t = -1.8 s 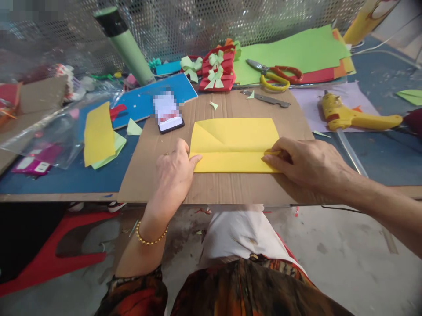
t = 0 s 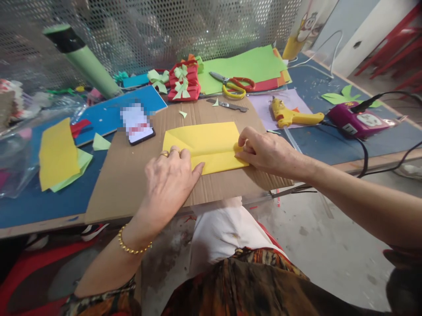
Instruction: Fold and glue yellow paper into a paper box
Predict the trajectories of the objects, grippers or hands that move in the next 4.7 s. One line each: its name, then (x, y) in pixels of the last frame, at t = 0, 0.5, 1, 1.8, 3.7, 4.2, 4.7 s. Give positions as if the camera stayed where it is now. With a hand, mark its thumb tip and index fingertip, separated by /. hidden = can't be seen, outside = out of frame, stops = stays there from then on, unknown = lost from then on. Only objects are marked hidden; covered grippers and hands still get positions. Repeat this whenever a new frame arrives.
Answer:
left hand: (196, 164)/(185, 163) (203, 166)/(225, 156) (204, 166)/(224, 156) (205, 166)/(224, 156) (143, 178)/(137, 185) (227, 206)/(216, 173) (192, 201)/(167, 172)
right hand: (240, 154)/(238, 145) (246, 147)/(239, 148) (231, 205)/(230, 172) (243, 175)/(244, 183) (245, 184)/(251, 190) (245, 185)/(246, 189) (243, 185)/(245, 188)

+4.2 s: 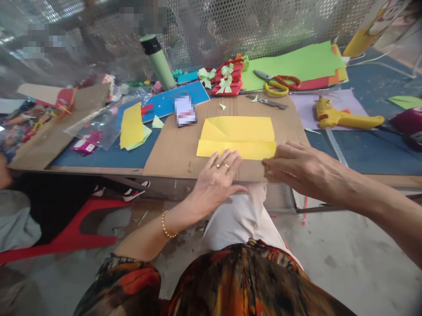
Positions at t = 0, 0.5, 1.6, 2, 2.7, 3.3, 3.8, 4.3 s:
yellow paper sheet with creases: (237, 138) (237, 138) (225, 140) (225, 140) (228, 135) (233, 133) stops
left hand: (248, 190)/(243, 159) (218, 178)/(203, 148) (246, 186)/(248, 153) (246, 183)/(247, 153) (243, 187)/(246, 154) (248, 151)/(237, 158) (238, 156)/(228, 160) (214, 157)/(204, 157)
right hand: (270, 171)/(270, 178) (268, 171)/(269, 177) (253, 152)/(270, 157) (263, 153)/(273, 157) (263, 153)/(260, 156) (254, 172)/(254, 164) stops

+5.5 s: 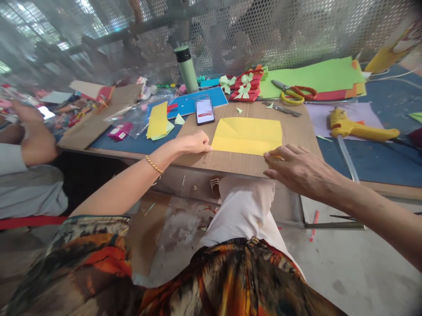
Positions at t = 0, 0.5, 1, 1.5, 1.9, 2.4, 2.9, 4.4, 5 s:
yellow paper sheet with creases: (248, 136) (248, 135) (251, 147) (244, 163) (259, 148) (258, 156) (258, 158) (258, 147) (260, 149)
left hand: (208, 149)/(200, 147) (253, 173)/(252, 152) (240, 152)/(233, 152) (245, 194)/(246, 158) (241, 188)/(257, 153) (233, 177)/(239, 160) (229, 178)/(241, 154) (229, 147)/(231, 140) (223, 152)/(227, 134)
right hand: (265, 169)/(266, 164) (273, 153)/(270, 157) (264, 147)/(272, 139) (261, 169)/(252, 152) (255, 185)/(265, 164) (272, 172)/(265, 147) (285, 181)/(269, 157) (291, 158)/(297, 149) (289, 156)/(296, 148)

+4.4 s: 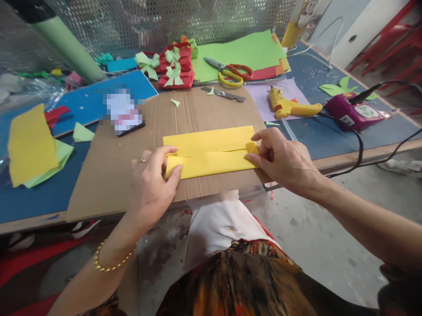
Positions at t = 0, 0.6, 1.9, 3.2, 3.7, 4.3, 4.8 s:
left hand: (175, 163)/(176, 152) (171, 171)/(168, 145) (187, 167)/(208, 158) (192, 168)/(209, 158) (193, 173)/(208, 154) (234, 205)/(214, 157) (212, 208)/(199, 161)
right hand: (248, 155)/(251, 143) (247, 155)/(249, 141) (248, 154)/(248, 138) (214, 202)/(217, 148) (213, 197)/(212, 156) (216, 190)/(212, 157) (220, 186)/(213, 158)

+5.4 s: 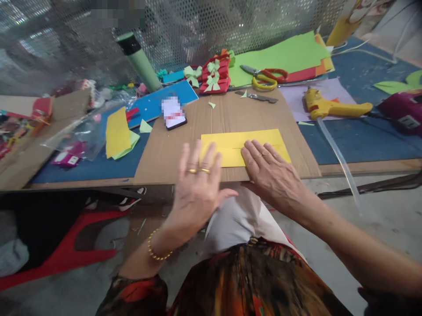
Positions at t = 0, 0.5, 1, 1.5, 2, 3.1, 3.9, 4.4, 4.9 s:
left hand: (237, 187)/(224, 151) (237, 188)/(232, 160) (221, 185)/(206, 156) (258, 196)/(245, 156) (254, 189)/(246, 156) (195, 184)/(186, 167) (222, 166)/(203, 163) (207, 168)/(189, 168) (214, 165)/(212, 159)
right hand: (243, 177)/(239, 150) (241, 178)/(239, 151) (242, 176)/(239, 149) (245, 173)/(243, 148) (267, 183)/(287, 145) (249, 185)/(246, 160) (251, 182)/(245, 161) stops

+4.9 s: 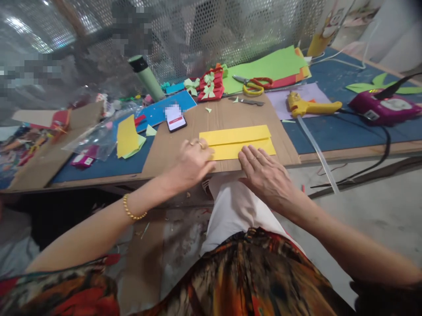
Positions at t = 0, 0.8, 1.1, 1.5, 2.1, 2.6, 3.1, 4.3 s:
left hand: (210, 159)/(209, 154) (232, 175)/(227, 160) (231, 170)/(226, 160) (227, 169)/(226, 159) (228, 170)/(227, 159) (218, 174)/(219, 160) (219, 176)/(204, 149) (220, 182)/(221, 158)
right hand: (243, 171)/(237, 153) (227, 174)/(233, 168) (239, 173)/(245, 165) (261, 169)/(266, 162) (248, 175)/(250, 151) (252, 177)/(246, 155) (250, 177)/(245, 158) (270, 169)/(273, 152)

